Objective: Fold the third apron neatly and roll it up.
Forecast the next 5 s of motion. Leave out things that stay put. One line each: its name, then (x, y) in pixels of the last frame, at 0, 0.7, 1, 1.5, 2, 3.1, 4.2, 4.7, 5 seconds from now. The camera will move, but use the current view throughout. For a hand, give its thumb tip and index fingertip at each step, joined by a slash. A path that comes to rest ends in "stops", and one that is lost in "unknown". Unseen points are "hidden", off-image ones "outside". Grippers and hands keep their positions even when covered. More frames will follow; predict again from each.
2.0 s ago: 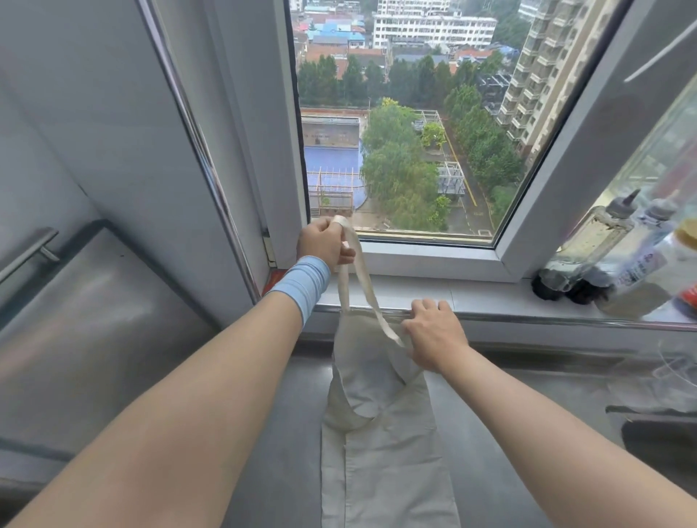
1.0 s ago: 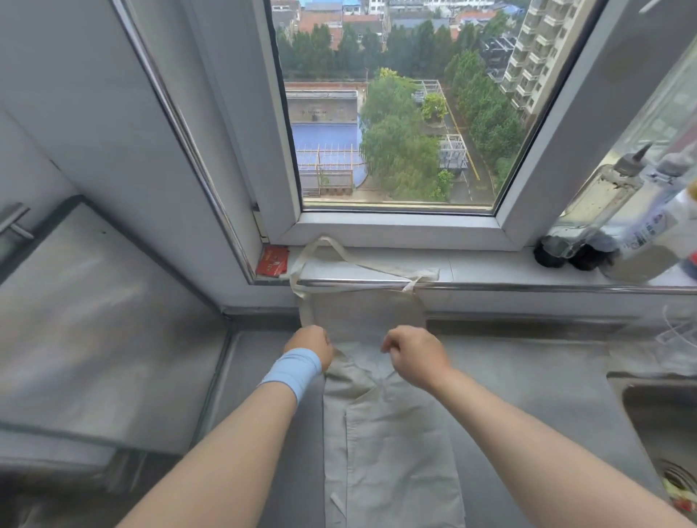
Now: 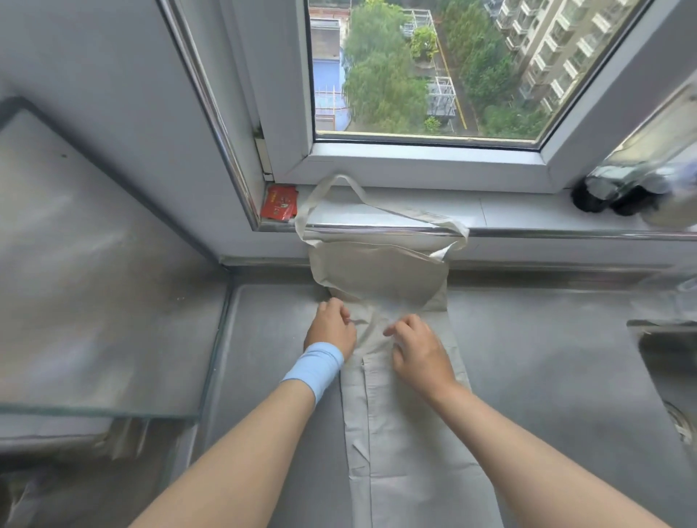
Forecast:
beige apron with black cooking print: (405, 403) (426, 442) (434, 466) (437, 476) outside (399, 442) (380, 417) (387, 429) (396, 462)
left hand: (345, 323)/(346, 316) outside outside outside outside (319, 388)/(329, 382) (309, 381)/(305, 386) (379, 468)/(375, 418) outside/(375, 463)
right hand: (401, 351)/(389, 336) outside outside outside outside (382, 389)/(378, 369) (339, 312)/(343, 298) (410, 469)/(403, 426) (434, 491)/(419, 465)

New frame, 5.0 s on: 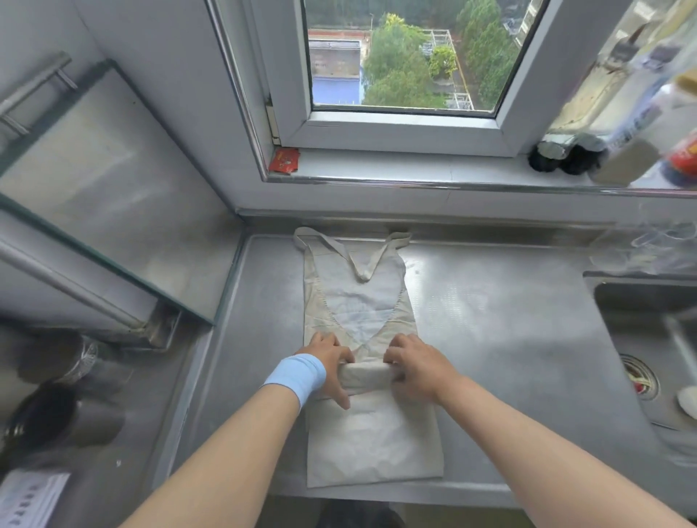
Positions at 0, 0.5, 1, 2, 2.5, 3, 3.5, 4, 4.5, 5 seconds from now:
beige apron with black cooking print: (367, 359) (364, 356) (364, 348) (358, 334) (358, 324) (354, 308) (362, 352) (360, 359) (367, 409) (364, 383)
left hand: (349, 405)/(351, 362) (336, 334)/(344, 330) (331, 324)/(344, 300) (334, 263)/(349, 248) (345, 245)/(348, 250) (320, 182)/(332, 159) (361, 342)/(365, 342) (375, 468)/(367, 443) (347, 469)/(340, 460) (319, 347)/(325, 348)
right hand: (396, 381)/(386, 364) (382, 361)/(384, 308) (399, 316)/(397, 305) (383, 268)/(374, 266) (367, 245)/(363, 250) (371, 179)/(360, 161) (394, 348)/(384, 346) (382, 469)/(384, 451) (426, 485)/(427, 472) (403, 344)/(403, 348)

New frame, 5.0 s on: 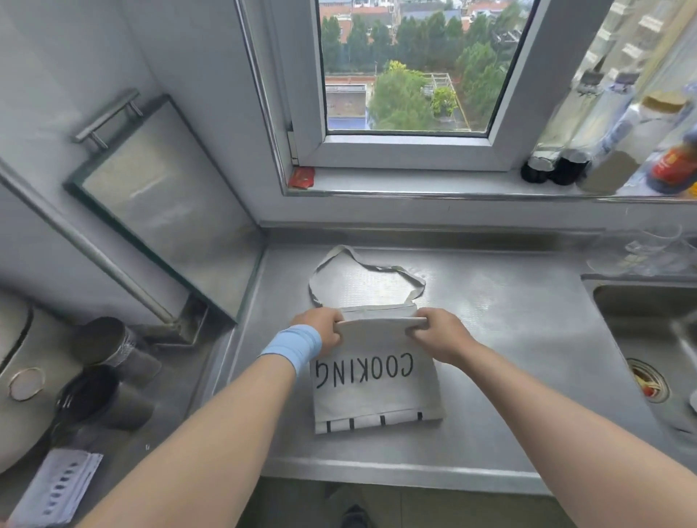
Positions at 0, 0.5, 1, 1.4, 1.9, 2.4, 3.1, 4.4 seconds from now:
beige apron with black cooking print: (376, 368) (377, 352) (374, 349) (376, 353) (382, 362) (383, 360) (384, 359) (388, 350)
left hand: (335, 335)/(339, 336) (338, 306)/(341, 297) (374, 353)/(367, 318) (358, 371)/(361, 346) (351, 382)/(346, 383) (346, 348)/(337, 334) (378, 355)/(380, 329) (360, 347)/(359, 337)
right hand: (411, 331)/(411, 335) (408, 305)/(414, 308) (378, 342)/(381, 310) (389, 373)/(390, 354) (409, 364)/(427, 370) (420, 357)/(427, 364) (399, 368)/(404, 340) (417, 338)/(425, 337)

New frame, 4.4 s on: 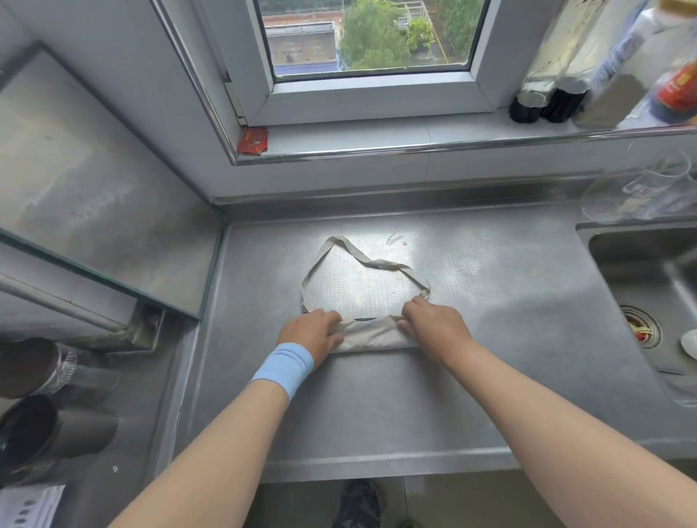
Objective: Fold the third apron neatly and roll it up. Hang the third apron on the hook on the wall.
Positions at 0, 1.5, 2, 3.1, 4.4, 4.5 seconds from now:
beige apron with black cooking print: (370, 333) (364, 328) (369, 324) (366, 314) (327, 210) (320, 208)
left hand: (340, 333)/(337, 321) (340, 335)/(334, 327) (344, 318)/(359, 322) (348, 315)/(356, 309) (336, 209)/(351, 204) (328, 197)/(339, 209)
right hand: (401, 317)/(410, 314) (389, 322)/(390, 324) (383, 309)/(376, 297) (390, 302)/(383, 306) (351, 172)/(336, 160) (348, 166)/(335, 159)

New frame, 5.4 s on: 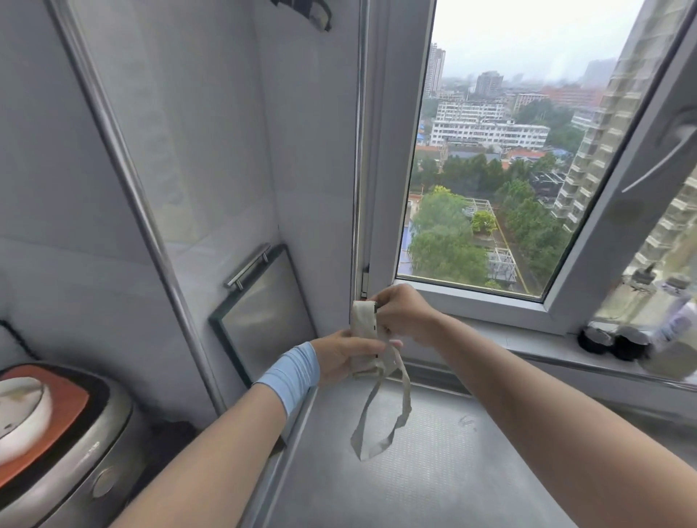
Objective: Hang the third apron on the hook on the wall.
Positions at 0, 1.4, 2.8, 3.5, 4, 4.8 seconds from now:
beige apron with black cooking print: (370, 337) (360, 275) (328, 307) (383, 415) (390, 468) (389, 481)
left hand: (385, 349)/(396, 343) (378, 265)/(374, 279) (331, 297)/(330, 298) (377, 409)/(392, 385) (385, 472)/(382, 446) (389, 471)/(393, 454)
right hand: (383, 322)/(369, 321) (412, 299)/(394, 296) (392, 304)/(382, 306) (406, 371)/(395, 379) (390, 449)/(388, 459) (391, 456)/(395, 459)

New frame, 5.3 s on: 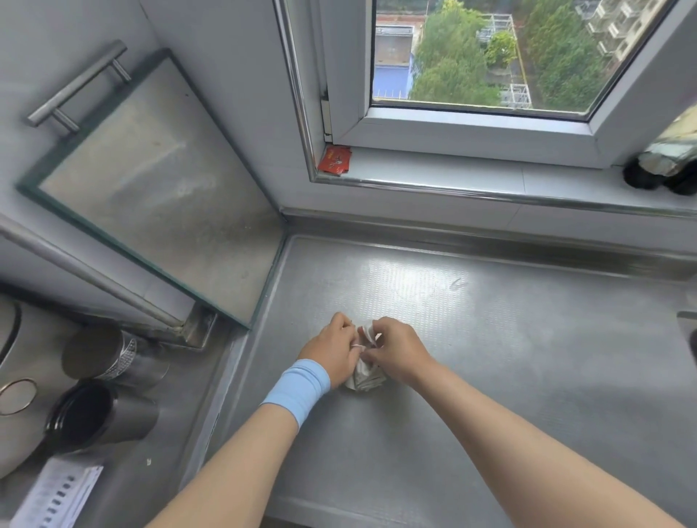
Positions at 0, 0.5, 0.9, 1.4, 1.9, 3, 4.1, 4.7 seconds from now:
beige apron with black cooking print: (365, 363) (358, 365) (351, 373) (352, 374) (348, 374) (360, 370) (343, 193) outside
left hand: (358, 345)/(351, 346) (351, 339)/(351, 337) (339, 365)/(342, 355) (339, 346)/(344, 347) (337, 341)/(340, 338) (362, 377)/(345, 368) (334, 126)/(338, 137) outside
right hand: (369, 355)/(373, 349) (363, 334)/(367, 348) (352, 346)/(343, 347) (350, 347)/(352, 347) (353, 354)/(348, 359) (363, 331)/(361, 337) (327, 106)/(324, 111) outside

